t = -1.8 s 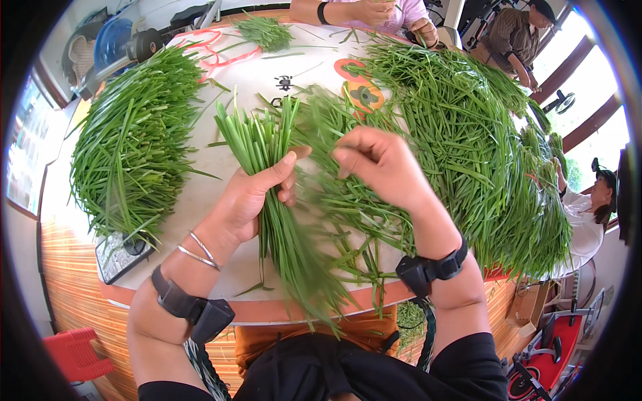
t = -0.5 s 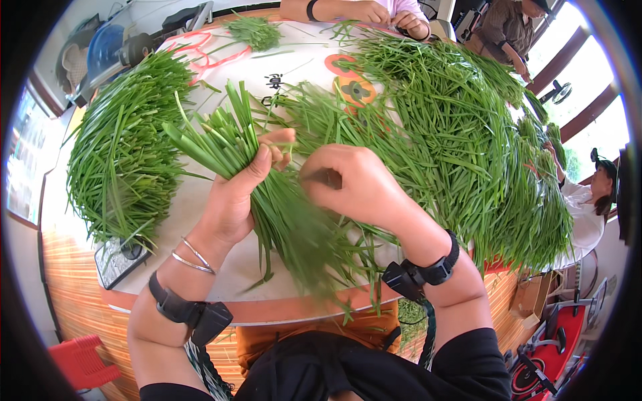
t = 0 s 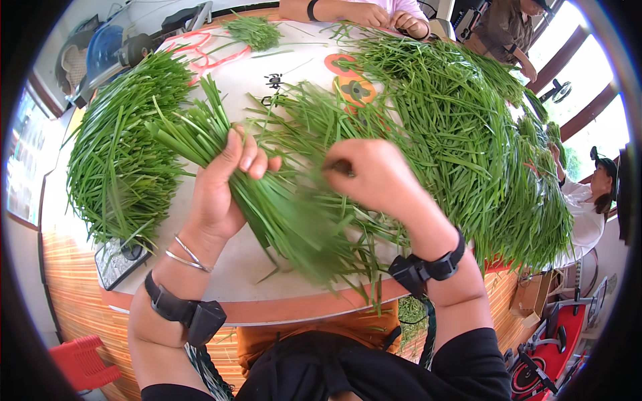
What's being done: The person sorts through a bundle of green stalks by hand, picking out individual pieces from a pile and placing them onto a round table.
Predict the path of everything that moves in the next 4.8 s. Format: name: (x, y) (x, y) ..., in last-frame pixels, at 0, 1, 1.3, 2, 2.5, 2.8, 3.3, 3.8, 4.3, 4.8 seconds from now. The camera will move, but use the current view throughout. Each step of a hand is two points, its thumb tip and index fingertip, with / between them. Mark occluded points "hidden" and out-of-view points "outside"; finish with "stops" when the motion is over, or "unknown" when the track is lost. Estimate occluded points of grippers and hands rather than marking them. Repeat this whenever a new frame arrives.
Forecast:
bundle of green stalks: (251, 182) (262, 195) (260, 192) (249, 184) (272, 202) (270, 203) (266, 200) (256, 189) (258, 192) (264, 199)
left hand: (233, 132)/(245, 139) (279, 153)/(298, 155) (261, 143)/(276, 155) (234, 128)/(250, 139) (289, 160)/(302, 176) (283, 156)/(294, 165) (284, 161)/(288, 171) (247, 137)/(260, 150) (264, 142)/(276, 142) (280, 151)/(286, 149)
right hand: (333, 174)/(334, 169) (355, 132)/(352, 131) (310, 188)/(308, 184) (385, 133)/(379, 133) (324, 179)/(320, 171) (338, 128)/(339, 115) (367, 116)/(362, 115) (325, 200)/(310, 190) (342, 136)/(347, 131) (345, 133)/(342, 116)

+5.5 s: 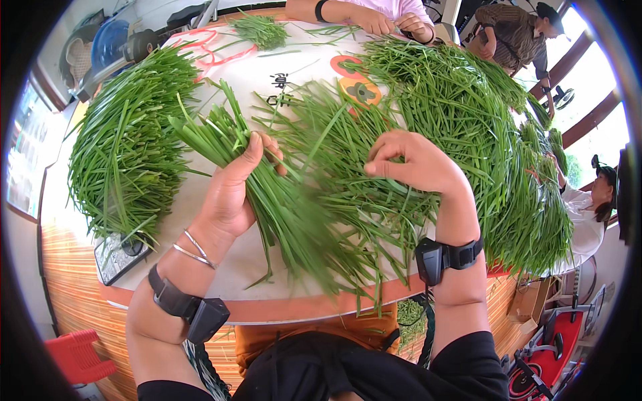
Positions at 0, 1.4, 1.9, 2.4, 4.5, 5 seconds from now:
bundle of green stalks: (261, 188) (261, 185) (263, 192) (256, 188) (214, 160) (236, 181)
small heap of loose green stalks: (349, 165) (349, 165) (349, 165) (349, 165) (346, 156) (352, 108)
single green stalk: (324, 134) (324, 134) (333, 104) hidden hidden hidden
left hand: (253, 133)/(268, 144) (268, 141)/(269, 142) (272, 142)/(276, 149) (248, 126)/(260, 147) (194, 97)/(192, 112) (237, 117)/(232, 131)
right hand: (370, 166)/(374, 162) (354, 166)/(354, 161) (343, 135)/(332, 135) (355, 143)/(357, 153) (361, 210)/(393, 141) (380, 105)/(377, 91)

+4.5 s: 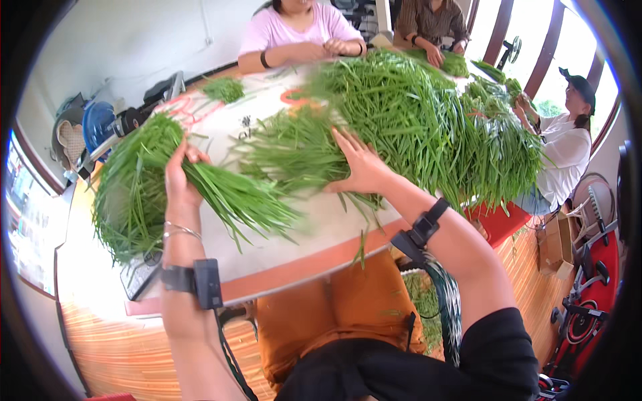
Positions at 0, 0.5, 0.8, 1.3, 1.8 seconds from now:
bundle of green stalks: (209, 180) (227, 192) (228, 191) (229, 196) (246, 190)
small heap of loose green stalks: (296, 150) (290, 118) (300, 127) (288, 140) (288, 140)
left hand: (187, 139)/(188, 149) (219, 147)/(217, 157) (224, 152)/(223, 162) (224, 154)/(226, 154) (243, 150)/(246, 145)
right hand: (329, 194)/(335, 134) (314, 112)/(312, 103) (315, 111)/(322, 107) (313, 112)/(319, 112) (293, 123)/(296, 118)

